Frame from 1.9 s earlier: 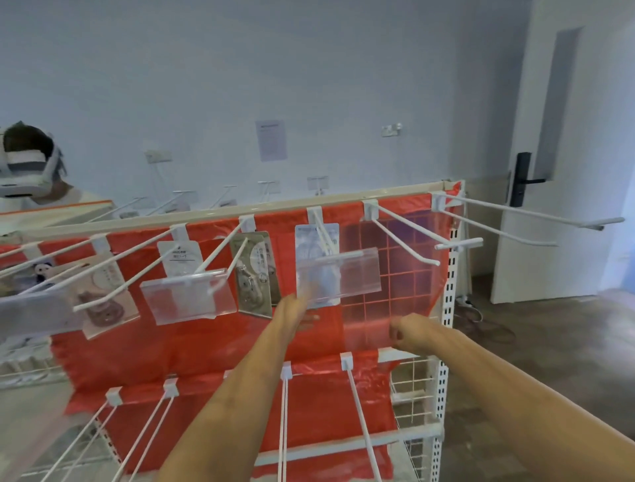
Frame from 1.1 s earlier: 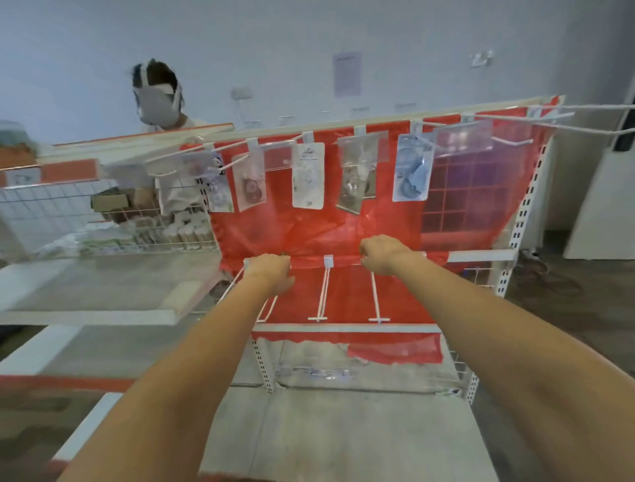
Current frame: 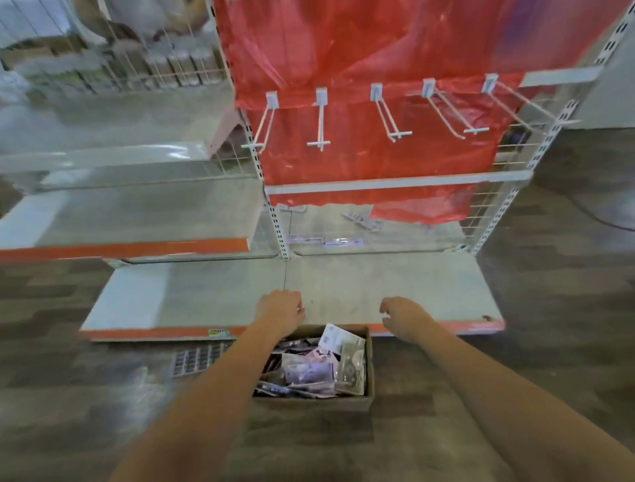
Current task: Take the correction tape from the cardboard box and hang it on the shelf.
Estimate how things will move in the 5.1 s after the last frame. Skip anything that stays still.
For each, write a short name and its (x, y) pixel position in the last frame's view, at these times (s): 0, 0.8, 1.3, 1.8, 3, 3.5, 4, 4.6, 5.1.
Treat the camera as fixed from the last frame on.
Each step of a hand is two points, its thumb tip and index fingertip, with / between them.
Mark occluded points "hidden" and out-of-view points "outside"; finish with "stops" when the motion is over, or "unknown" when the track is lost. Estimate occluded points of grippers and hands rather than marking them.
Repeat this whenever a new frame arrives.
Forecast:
purple correction tape pack: (310, 374) (311, 373) (310, 372) (321, 368) (308, 295) (257, 129) (277, 24) outside outside
olive-gray correction tape pack: (350, 368) (348, 373) (347, 370) (347, 372) (356, 291) (398, 50) outside outside outside
left hand: (300, 304)/(297, 303) (297, 371)/(293, 370) (296, 359)/(292, 360) (317, 347)/(319, 344) (306, 275)/(307, 274) (271, 96)/(278, 106) (298, 12)/(301, 21) outside outside
right hand: (388, 315)/(383, 307) (353, 355)/(351, 342) (346, 352)/(346, 348) (340, 366)/(348, 352) (354, 289)/(355, 279) (389, 102)/(383, 82) (437, 24)/(425, 22) outside outside

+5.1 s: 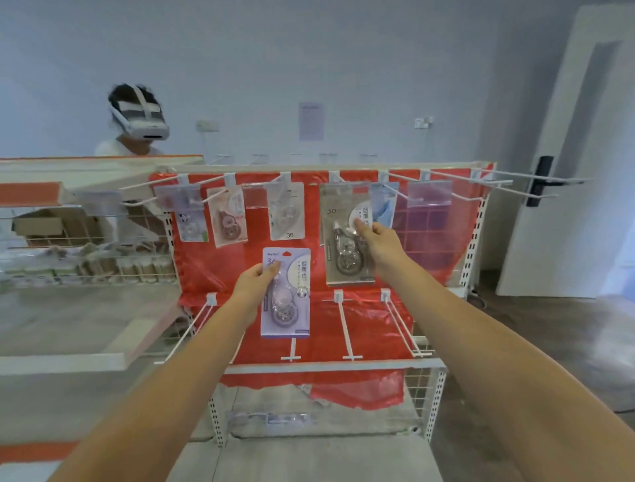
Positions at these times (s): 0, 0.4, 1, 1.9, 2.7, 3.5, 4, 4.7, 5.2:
purple correction tape pack: (286, 292) (271, 283) (270, 287) (427, 270) (468, 233) (425, 214) (416, 212) stops
olive-gray correction tape pack: (348, 241) (342, 231) (337, 217) stops
left hand: (280, 263)/(283, 269) (267, 254)/(270, 260) (264, 261)/(268, 266) (428, 244)/(429, 248) (467, 206)/(471, 209) (422, 190)/(417, 198) (405, 253)/(400, 259) (270, 315)/(265, 314) (191, 393)/(190, 385)
right hand: (354, 221)/(351, 235) (346, 214)/(347, 226) (343, 205)/(351, 211) (482, 251)/(481, 255) (473, 258)/(473, 263) (465, 260)/(462, 260) (457, 271)/(454, 273) (353, 296)/(353, 295) (264, 378)/(267, 372)

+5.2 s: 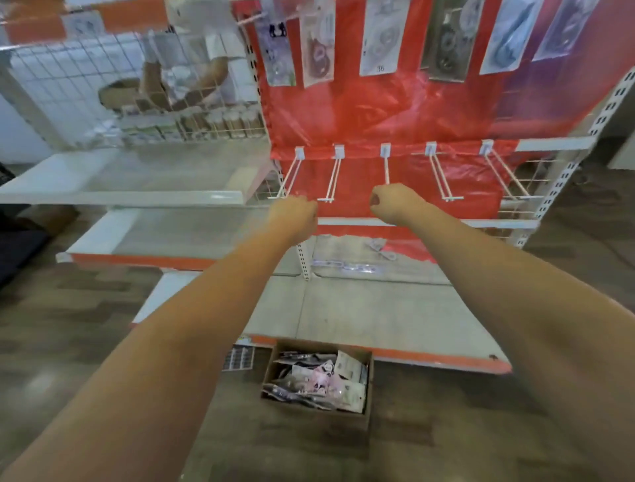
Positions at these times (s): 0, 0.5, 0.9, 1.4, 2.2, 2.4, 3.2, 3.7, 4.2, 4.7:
white correction tape pack: (348, 366) (348, 366) (348, 366) (348, 366) (348, 368) (345, 356) (348, 382) (356, 371) (343, 347) (348, 298)
pink panda correction tape pack: (319, 378) (319, 378) (319, 378) (319, 378) (318, 388) (314, 378) (310, 365) (316, 365) (310, 343) (303, 305)
left hand: (313, 212)/(309, 208) (307, 315)/(304, 315) (291, 364)/(289, 365) (314, 371)/(313, 362) (309, 376)/(306, 375) (308, 366)/(306, 372) (302, 358)/(303, 361) (315, 367)/(311, 359) (310, 347)/(308, 343) (302, 300)/(301, 302)
right hand: (374, 204)/(373, 203) (359, 311)/(355, 309) (354, 362)/(352, 363) (357, 384)/(357, 382) (353, 356)/(351, 351) (352, 340)/(351, 339) (343, 356)/(343, 350) (347, 379)/(350, 373) (340, 351)/(340, 346) (346, 298)/(346, 296)

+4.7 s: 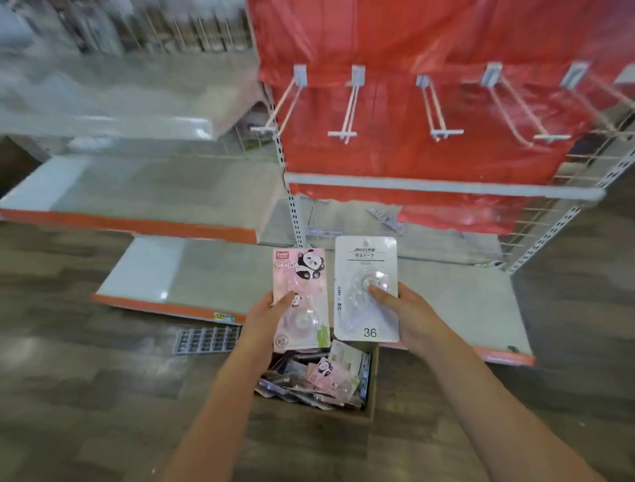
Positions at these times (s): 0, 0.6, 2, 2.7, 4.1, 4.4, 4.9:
white correction tape pack: (366, 288) outside outside outside outside outside outside
pink panda correction tape pack: (301, 299) (392, 152) outside outside outside outside (616, 88)
left hand: (300, 290)/(298, 290) (378, 101)/(380, 113) outside outside outside outside (626, 48)/(606, 64)
right hand: (365, 289)/(363, 284) outside/(630, 115) outside outside outside (483, 5)/(486, 13) outside

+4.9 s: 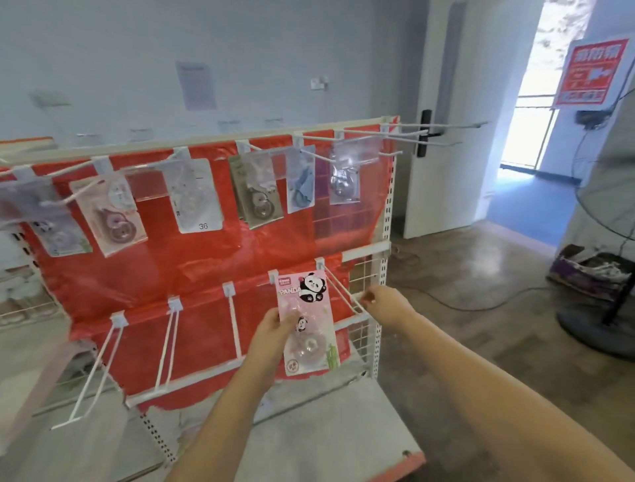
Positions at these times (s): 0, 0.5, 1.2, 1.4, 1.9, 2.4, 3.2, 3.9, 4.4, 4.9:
pink panda correction tape pack: (308, 322) (406, 385) (366, 341) (362, 338) (327, 295) (323, 286) stops
left hand: (298, 310)/(298, 311) (397, 375)/(394, 371) (362, 341)/(358, 333) (357, 338)/(353, 331) (324, 293)/(319, 306) (329, 339)/(327, 342) outside outside outside outside
right hand: (367, 300)/(365, 300) (429, 338)/(429, 344) (399, 366)/(403, 375) (390, 372)/(391, 378) (388, 362)/(391, 369) (385, 374)/(387, 381) outside outside outside outside

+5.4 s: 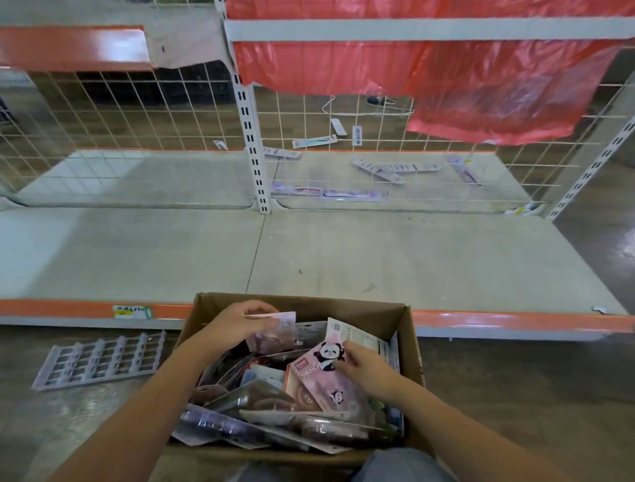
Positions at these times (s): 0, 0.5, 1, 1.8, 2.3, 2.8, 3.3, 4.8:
pink panda correction tape pack: (332, 382) (342, 353) (350, 343) (408, 258) hidden hidden hidden hidden
peach correction tape pack: (272, 333) (276, 319) (301, 353) (312, 269) outside hidden outside outside
left hand: (278, 321)/(282, 316) (266, 315)/(266, 311) (309, 340)/(299, 310) (312, 249)/(311, 258) outside unknown
right hand: (331, 359)/(338, 364) (338, 359)/(335, 337) (341, 342)/(343, 326) (401, 265)/(396, 258) unknown

